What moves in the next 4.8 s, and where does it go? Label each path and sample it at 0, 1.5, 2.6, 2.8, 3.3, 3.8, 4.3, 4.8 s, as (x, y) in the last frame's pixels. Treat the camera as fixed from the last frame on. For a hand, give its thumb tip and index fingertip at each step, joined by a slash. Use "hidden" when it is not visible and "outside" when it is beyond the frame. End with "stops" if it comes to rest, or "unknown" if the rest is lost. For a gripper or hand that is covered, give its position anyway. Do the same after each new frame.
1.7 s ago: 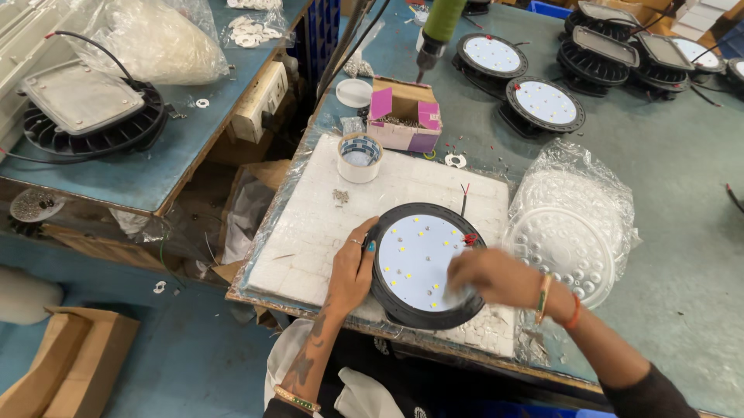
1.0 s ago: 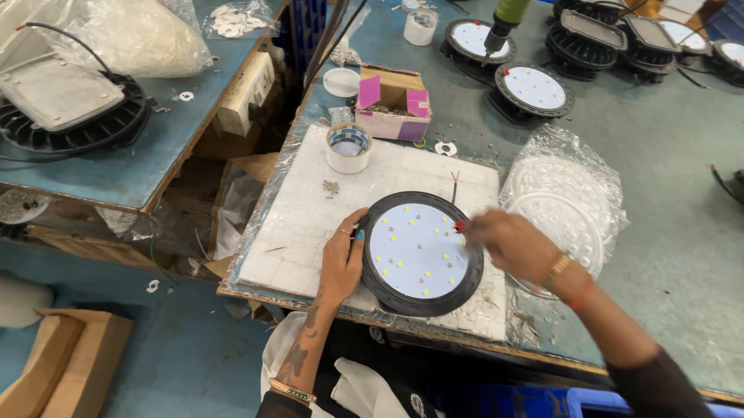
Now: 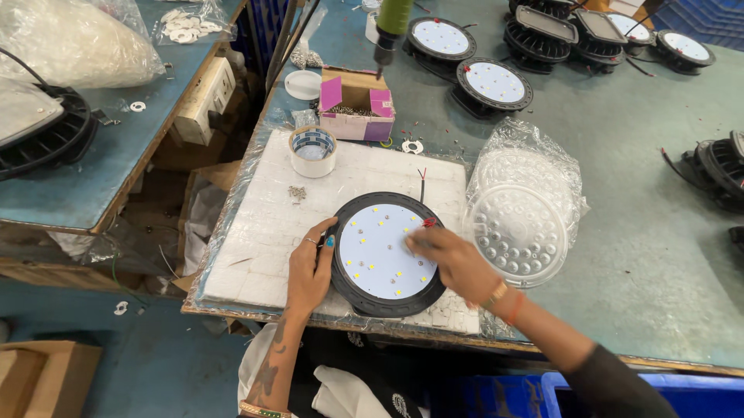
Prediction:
small grey cleaning rag: (413, 244) (385, 218) (357, 233) (360, 235) (358, 218) (360, 237) (377, 269) (379, 279)
right hand: (438, 256)/(403, 246) (401, 224)/(380, 219) (380, 238)/(359, 232) (380, 247)/(362, 241) (378, 229)/(361, 218) (383, 245)/(361, 238) (405, 279)/(374, 271) (403, 290)/(373, 287)

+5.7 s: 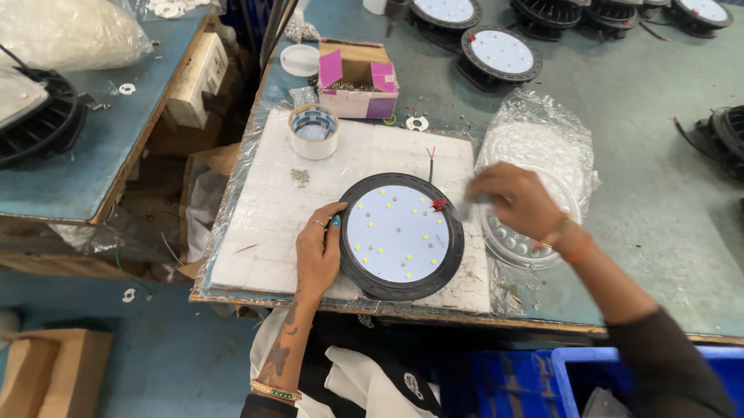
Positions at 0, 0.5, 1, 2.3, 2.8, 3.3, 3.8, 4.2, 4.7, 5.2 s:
round black LED light fixture: (399, 236) (401, 236) (397, 234) (403, 257) (400, 259) (385, 264) (403, 230) (437, 249) (410, 241) (416, 261)
small grey cleaning rag: (465, 207) (479, 274) (539, 226) (470, 236) (414, 194) (481, 221) (548, 248) (603, 270) stops
left hand: (334, 219)/(342, 203) (335, 221)/(341, 204) (330, 216)/(336, 203) (349, 222)/(351, 203) (353, 215)/(356, 206) (422, 210)/(411, 204) (425, 169)/(418, 164) (451, 224)/(432, 212) (454, 223)/(427, 164) (443, 287)/(417, 227)
right hand: (498, 199)/(469, 193) (519, 271)/(481, 266) (553, 238)/(542, 221) (488, 252)/(466, 236) (424, 218)/(398, 210) (580, 250)/(560, 229) (556, 234)/(559, 211) (475, 190)/(444, 185) (451, 134)/(429, 162) (410, 158)/(415, 174)

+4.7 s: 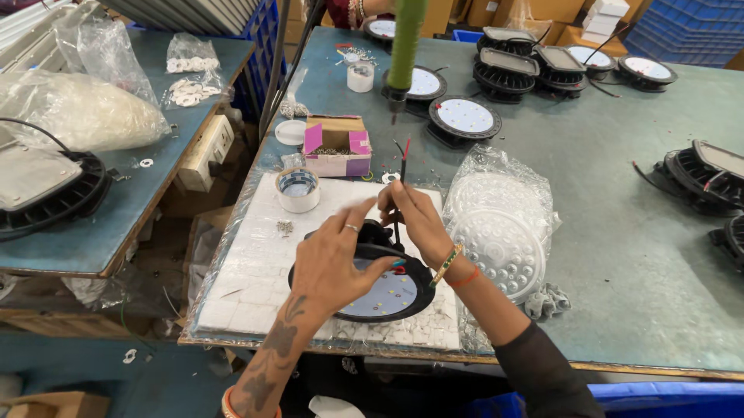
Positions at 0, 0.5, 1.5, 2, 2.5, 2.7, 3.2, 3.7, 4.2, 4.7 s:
round black LED light fixture: (365, 279) (366, 296) (355, 281) (359, 275) (394, 260) (382, 257) (377, 248) (376, 249) (375, 248) (381, 248)
left hand: (398, 259)/(371, 211) (392, 319)/(365, 265) (366, 280)/(342, 234) (362, 278)/(335, 237) (391, 280)/(380, 231) (403, 267)/(384, 225) (400, 253)/(377, 215) (400, 248)/(377, 215) (399, 249)/(376, 216) (400, 261)/(382, 223)
right hand: (398, 184)/(384, 209) (356, 206)/(368, 220) (337, 167)/(351, 181) (338, 160)/(346, 186) (359, 173)/(358, 191) (362, 159)/(368, 177) (344, 149)/(364, 160) (352, 138)/(368, 148) (353, 131)/(369, 143) (365, 131)/(376, 146)

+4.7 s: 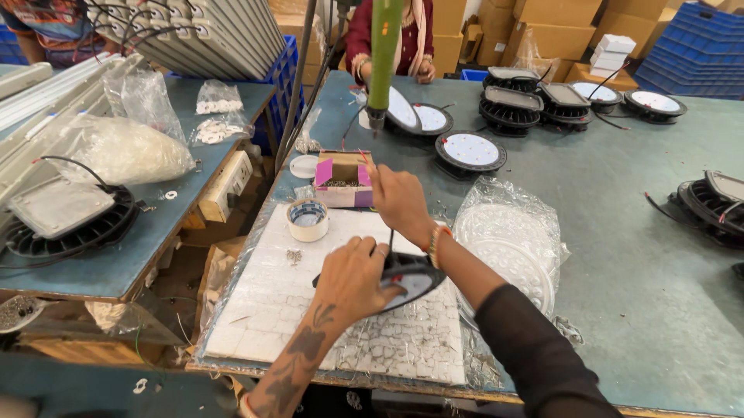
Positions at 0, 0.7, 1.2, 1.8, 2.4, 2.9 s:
round black LED light fixture: (384, 280) (392, 311) (398, 322) (396, 324) (381, 316) (403, 327)
left hand: (401, 293)/(384, 255) (392, 342)/(393, 289) (385, 350)/(403, 283) (384, 361)/(390, 310) (380, 335)/(380, 329) (393, 353)/(401, 309)
right hand: (368, 168)/(380, 181) (435, 292)/(432, 269) (429, 300)/(429, 293) (443, 301)/(429, 305) (442, 314)/(428, 312) (450, 309)/(445, 304)

